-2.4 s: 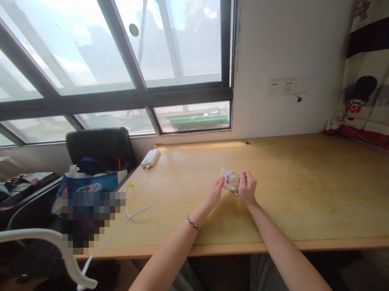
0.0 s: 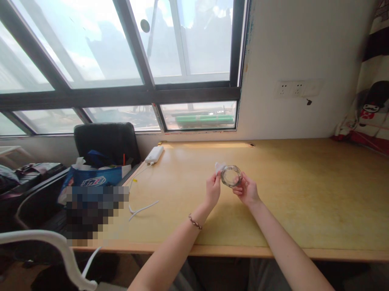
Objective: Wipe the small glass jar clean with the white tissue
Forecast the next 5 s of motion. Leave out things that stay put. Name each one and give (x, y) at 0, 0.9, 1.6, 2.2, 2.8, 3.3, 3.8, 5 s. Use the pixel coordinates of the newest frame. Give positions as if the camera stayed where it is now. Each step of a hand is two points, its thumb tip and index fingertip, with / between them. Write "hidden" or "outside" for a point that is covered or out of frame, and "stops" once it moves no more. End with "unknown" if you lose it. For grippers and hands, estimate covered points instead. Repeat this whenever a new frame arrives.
small clear glass jar: (232, 176) (225, 175) (231, 178) (235, 175) (244, 171) (239, 177) (235, 178) (232, 173)
white tissue: (219, 170) (223, 174) (220, 169) (221, 170) (227, 174) (225, 171) (224, 170) (227, 177)
left hand: (221, 173)/(226, 173) (217, 170)/(224, 172) (222, 173)/(228, 172) (225, 177)/(228, 171) (232, 184)/(236, 175) (229, 180)/(232, 171) (226, 178)/(229, 171) (226, 176)/(234, 177)
right hand: (242, 173)/(238, 180) (233, 176)/(227, 177) (241, 172)/(237, 182) (246, 171)/(241, 181) (256, 171)/(246, 179) (249, 171)/(243, 182) (242, 174)/(243, 181) (241, 173)/(233, 178)

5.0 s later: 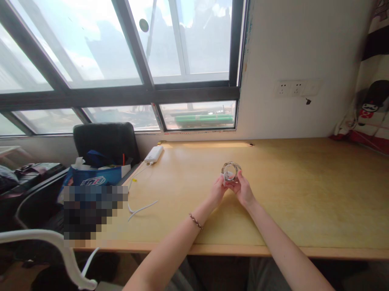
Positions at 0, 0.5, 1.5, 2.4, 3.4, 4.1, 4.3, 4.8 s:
small clear glass jar: (231, 172) (224, 178) (222, 176) (229, 174) (237, 172) (233, 174) (234, 173) (224, 173)
white tissue: (227, 177) (218, 173) (216, 175) (222, 175) (236, 178) (221, 170) (225, 173) (218, 172)
left hand: (225, 175)/(233, 176) (218, 170)/(223, 171) (216, 169)/(222, 171) (224, 173)/(227, 175) (237, 190)/(245, 180) (226, 178)/(228, 169) (227, 178)/(233, 174) (221, 177)/(225, 174)
right hand: (240, 172)/(232, 177) (232, 176)/(227, 179) (227, 179)/(225, 179) (234, 175)/(233, 179) (244, 170)/(239, 176) (245, 172)/(239, 180) (243, 174)/(239, 179) (226, 183)/(226, 179)

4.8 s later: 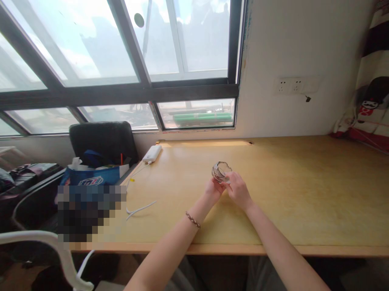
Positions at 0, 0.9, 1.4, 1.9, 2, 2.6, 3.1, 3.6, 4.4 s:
small clear glass jar: (222, 172) (228, 172) (224, 174) (225, 176) (224, 176) (237, 167) (277, 154) stops
white tissue: (216, 171) (217, 172) (221, 178) (220, 181) (219, 180) (223, 180) (222, 178) (222, 176) (225, 178)
left hand: (219, 176)/(224, 173) (221, 175)/(222, 168) (217, 171)/(224, 173) (219, 173)/(224, 176) (220, 173)/(225, 176) (222, 174)/(227, 178) (225, 175)/(224, 172) stops
right hand: (225, 183)/(225, 178) (228, 181)/(229, 178) (227, 183)/(223, 179) (225, 184)/(224, 181) (226, 185)/(224, 181) (239, 175)/(235, 173) (279, 159)/(279, 157) (280, 159)/(280, 157) (261, 155)/(260, 153)

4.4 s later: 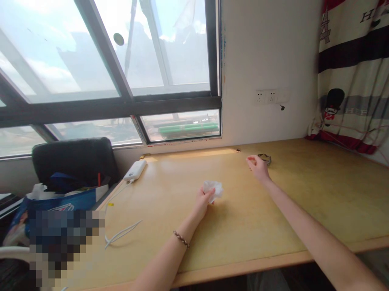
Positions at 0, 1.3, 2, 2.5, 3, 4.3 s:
white tissue: (213, 190) (216, 192) (219, 192) (217, 193) (220, 205) (216, 187)
left hand: (215, 188)/(214, 188) (208, 191)/(210, 189) (204, 185)/(210, 186) (212, 190)/(210, 193) (214, 195)/(213, 198) (209, 187)/(212, 189)
right hand: (246, 163)/(246, 160) (228, 187)/(228, 186) (228, 187)/(234, 188) (232, 182)/(234, 181) (221, 195)/(223, 200) (229, 184)/(229, 184)

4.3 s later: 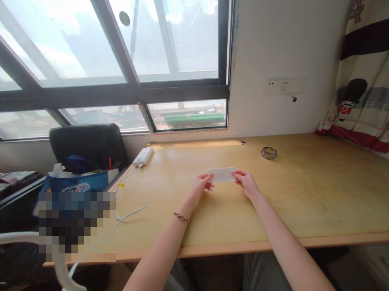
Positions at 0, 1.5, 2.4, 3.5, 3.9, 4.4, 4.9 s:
white tissue: (221, 175) (283, 180) (281, 176) stops
left hand: (213, 175)/(216, 177) (214, 178)/(216, 176) (213, 173)/(216, 167) (219, 178)/(224, 178) stops
right hand: (233, 173)/(233, 173) (273, 185)/(269, 180) (210, 180)/(208, 169) (212, 183)/(207, 178) stops

